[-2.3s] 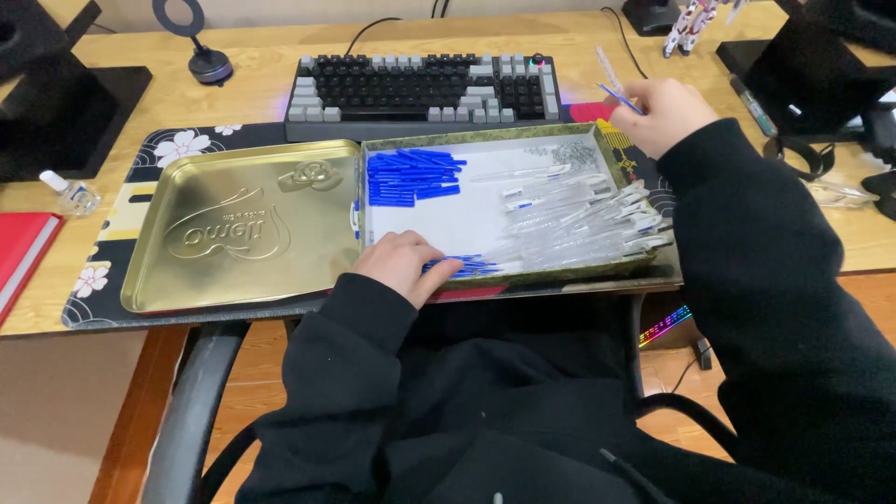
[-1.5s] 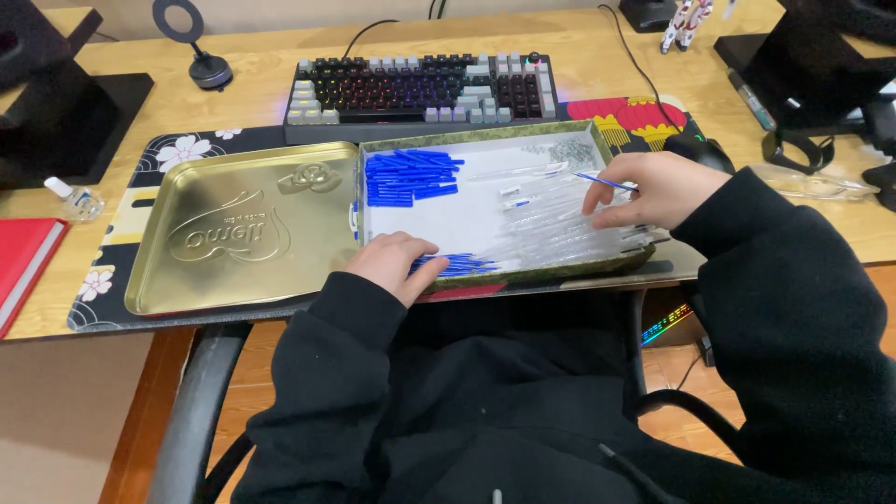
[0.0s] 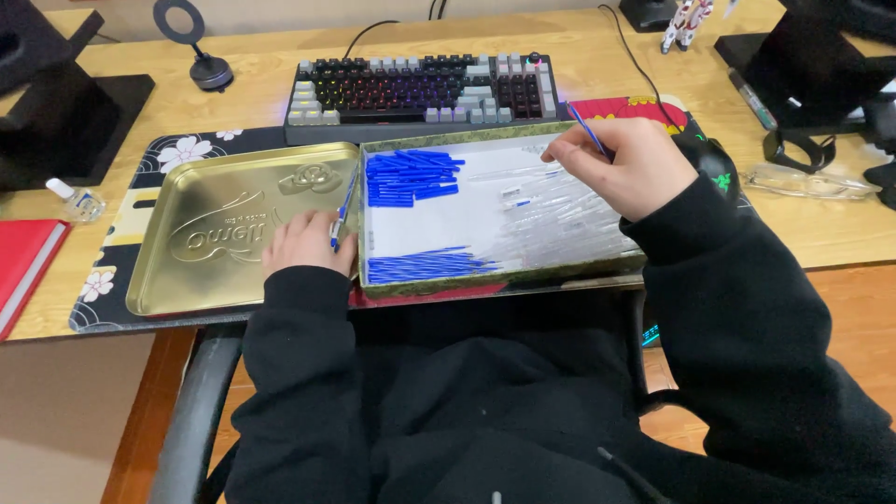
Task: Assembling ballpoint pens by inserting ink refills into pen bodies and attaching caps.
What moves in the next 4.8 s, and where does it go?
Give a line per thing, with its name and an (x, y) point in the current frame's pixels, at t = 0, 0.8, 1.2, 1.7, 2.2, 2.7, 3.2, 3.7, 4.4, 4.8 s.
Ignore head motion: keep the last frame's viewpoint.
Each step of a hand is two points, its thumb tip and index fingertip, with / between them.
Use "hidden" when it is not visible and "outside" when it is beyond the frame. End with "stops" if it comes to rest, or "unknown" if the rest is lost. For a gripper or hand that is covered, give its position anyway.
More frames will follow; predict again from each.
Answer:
blue ink refill: (589, 133) (623, 119) (589, 150) (535, 199) (535, 182) (537, 182) (533, 181) (555, 75) (442, 127) (430, 134)
clear pen barrel with white clip: (344, 207) (291, 168) (396, 156) (436, 193) (455, 213) (473, 235) (483, 257) (496, 280) (483, 275) (477, 272)
blue pen plunger cap: (335, 245) (235, 194) (326, 190) (398, 189) (430, 209) (445, 190) (474, 193) (473, 108) hidden hidden
left hand: (350, 236)/(337, 220) (261, 183)/(261, 181) (370, 185)/(357, 159) (442, 199)/(430, 175) (477, 217)/(460, 190) (476, 217)/(458, 190) (492, 228)/(478, 208) (501, 243)/(518, 237) (494, 243)/(506, 235) (490, 241)/(500, 231)
right hand: (555, 145)/(553, 157) (600, 92)/(558, 126) (555, 129)/(524, 151) (490, 181)/(466, 193) (497, 169)/(468, 196) (494, 170)/(475, 208) (489, 177)/(468, 185) (493, 107)/(492, 110) (458, 154)/(456, 152) (444, 160)/(439, 161)

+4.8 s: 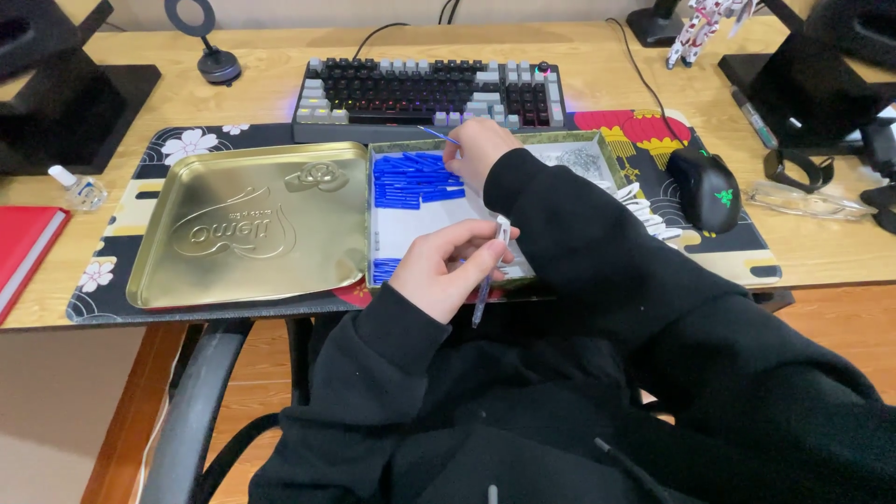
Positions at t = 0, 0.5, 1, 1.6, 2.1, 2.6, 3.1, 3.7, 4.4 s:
blue ink refill: (438, 134) (431, 142) (432, 189) (460, 178) (523, 112) (567, 25) (552, 63) (533, 73) (608, 107)
clear pen barrel with white clip: (489, 273) (490, 276) (492, 278) (456, 238) (436, 170) (492, 86) (537, 103) (524, 110) (603, 100)
blue ink refill: hidden hidden hidden hidden hidden (449, 176) (454, 141) (451, 153) (436, 256)
left hand: (500, 243)/(510, 234) (500, 247)/(513, 237) (505, 250)/(516, 240) (437, 203)/(435, 172) (388, 187)/(392, 178) (439, 204)/(447, 208) (429, 198)/(436, 200) (428, 200)/(436, 203) (405, 256)/(401, 248)
right hand: (451, 161)/(446, 162) (439, 167)/(435, 167) (430, 207)/(441, 208) (452, 192)/(460, 210) (492, 161)/(480, 153) (510, 37)/(502, 45) (502, 79)/(490, 96) (479, 100)/(490, 120) (598, 122)/(616, 131)

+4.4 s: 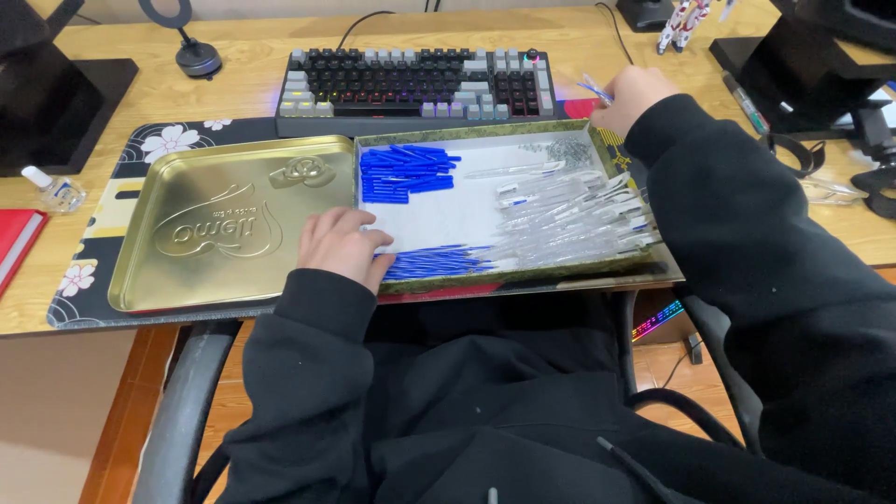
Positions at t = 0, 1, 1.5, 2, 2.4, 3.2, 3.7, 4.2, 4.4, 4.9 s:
blue ink refill: (599, 94) (560, 115) (580, 100) (590, 172) (603, 190) (612, 173) (601, 161) (577, 151) (500, 176) (404, 244)
clear pen barrel with white clip: (594, 87) (557, 108) (566, 84) (584, 211) hidden hidden hidden hidden hidden hidden
left hand: (395, 252)/(391, 244) (447, 253)/(441, 261) (431, 251)/(431, 253) (413, 252)/(413, 256) (421, 249)/(412, 257) (270, 225)/(248, 210) (351, 215)/(358, 206) (351, 220)/(357, 212) (349, 218)/(357, 212) (334, 215)/(339, 208)
right hand: (589, 109)/(608, 118) (566, 134)/(591, 140) (572, 114)/(578, 105) (581, 214)/(582, 203) (595, 233)/(589, 221) (591, 203)/(591, 201) (575, 176)/(567, 186) (590, 166)/(554, 157) (528, 182)/(497, 161) (425, 233)/(421, 229)

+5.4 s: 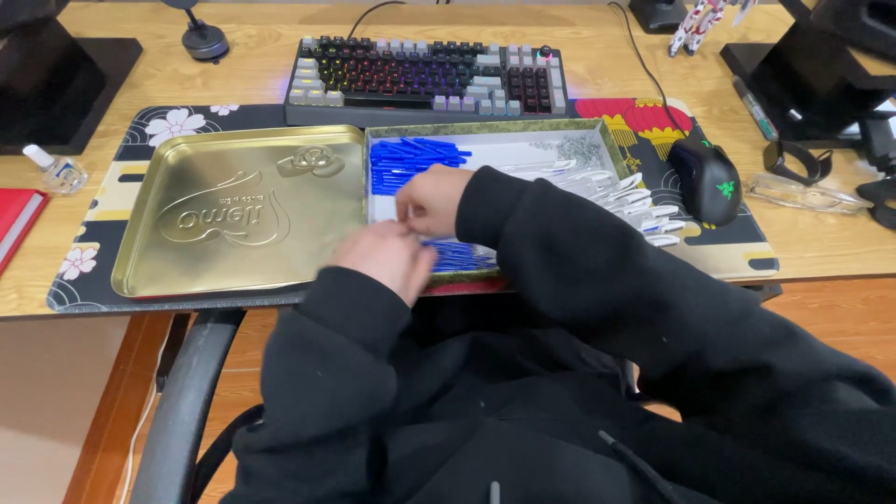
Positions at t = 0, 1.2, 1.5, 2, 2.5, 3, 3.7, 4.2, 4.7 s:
blue ink refill: (426, 239) (453, 228) hidden hidden hidden hidden hidden hidden hidden
clear pen barrel with white clip: hidden hidden hidden hidden hidden hidden hidden (537, 132) (438, 162)
left hand: (427, 253)/(412, 257) (477, 282)/(451, 236) (465, 280)/(438, 260) (464, 277)/(437, 258) (458, 275)/(443, 239) (463, 274)/(451, 241) (476, 274)/(464, 244) (488, 245)/(476, 210) (430, 189)/(427, 160)
right hand: (411, 226)/(396, 226) (539, 140)/(548, 142) (564, 154)/(576, 153) (571, 154)/(585, 150) (534, 180)/(538, 178) (552, 211)/(550, 207) (559, 197)/(557, 196) (529, 143)/(503, 121) (517, 128)/(510, 128)

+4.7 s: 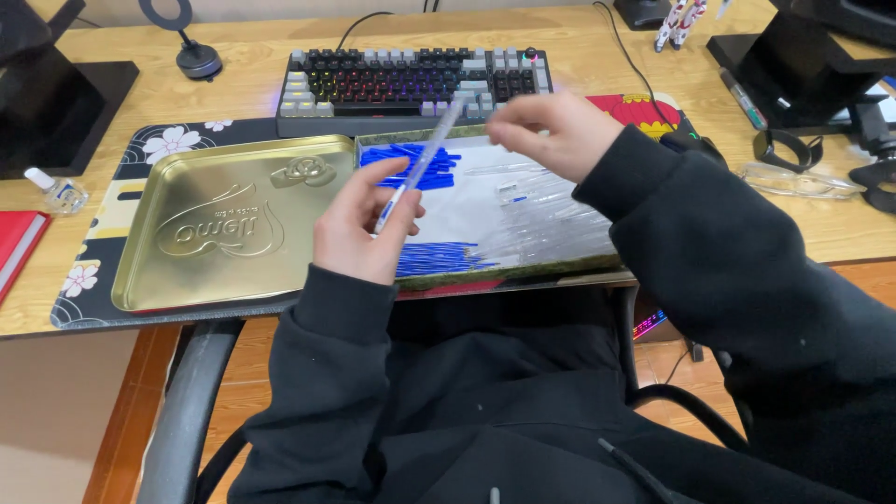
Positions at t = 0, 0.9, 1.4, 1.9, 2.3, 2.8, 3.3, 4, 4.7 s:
clear pen barrel with white clip: (419, 167) (396, 181) (392, 189) (394, 191) (317, 180) (397, 202) (436, 221) (421, 210) (387, 195)
left hand: (412, 194)/(408, 165) (372, 172)/(382, 166) (367, 170)/(386, 168) (367, 171)/(388, 173) (309, 157)/(336, 150) (416, 193)/(419, 171) (462, 213)/(458, 196) (443, 201)/(444, 185) (400, 179)/(409, 170)
right hand: (497, 130)/(492, 131) (558, 168)/(560, 161) (561, 158)/(560, 150) (564, 154)/(564, 153) (574, 121)/(577, 127) (541, 126)/(536, 120) (483, 206)/(474, 203) (463, 184)/(464, 206) (440, 257)/(439, 250)

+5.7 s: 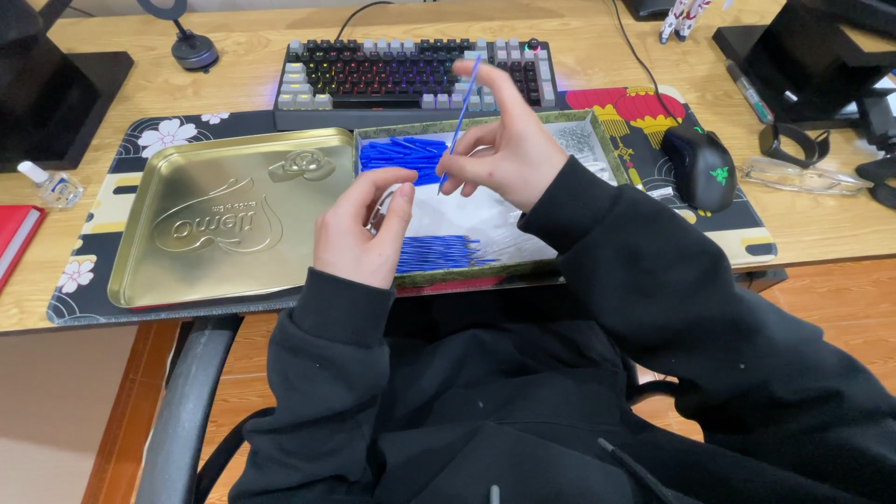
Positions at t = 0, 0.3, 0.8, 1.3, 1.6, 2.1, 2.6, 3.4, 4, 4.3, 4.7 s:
clear pen barrel with white clip: (385, 204) (390, 213) (392, 215) (383, 211) (380, 210) (386, 213) (387, 215) (375, 209) (427, 227) (422, 231) (430, 233)
blue ink refill: (459, 126) (482, 101) (469, 119) (448, 149) (381, 209) (385, 215) (384, 218) (372, 212) (429, 227) hidden hidden
blue pen plunger cap: hidden hidden hidden hidden hidden hidden hidden (464, 146) (536, 179) (507, 190) (504, 196)
left hand: (406, 187)/(415, 181) (419, 195)/(421, 202) (419, 194)/(423, 203) (415, 193)/(412, 187) (411, 191)/(404, 181) (416, 198)/(414, 189) (415, 200)/(416, 193) (410, 191)/(406, 181) (465, 210)/(466, 198) stops
right hand: (438, 164)/(449, 77) (468, 112)/(481, 89) (471, 107)/(477, 95) (464, 119)/(459, 138) (430, 189)/(420, 176) (431, 202)/(429, 195) (432, 173)/(422, 167) (471, 158)/(457, 137) (507, 187)/(505, 170) (488, 197)/(478, 187) (496, 194)/(479, 187)

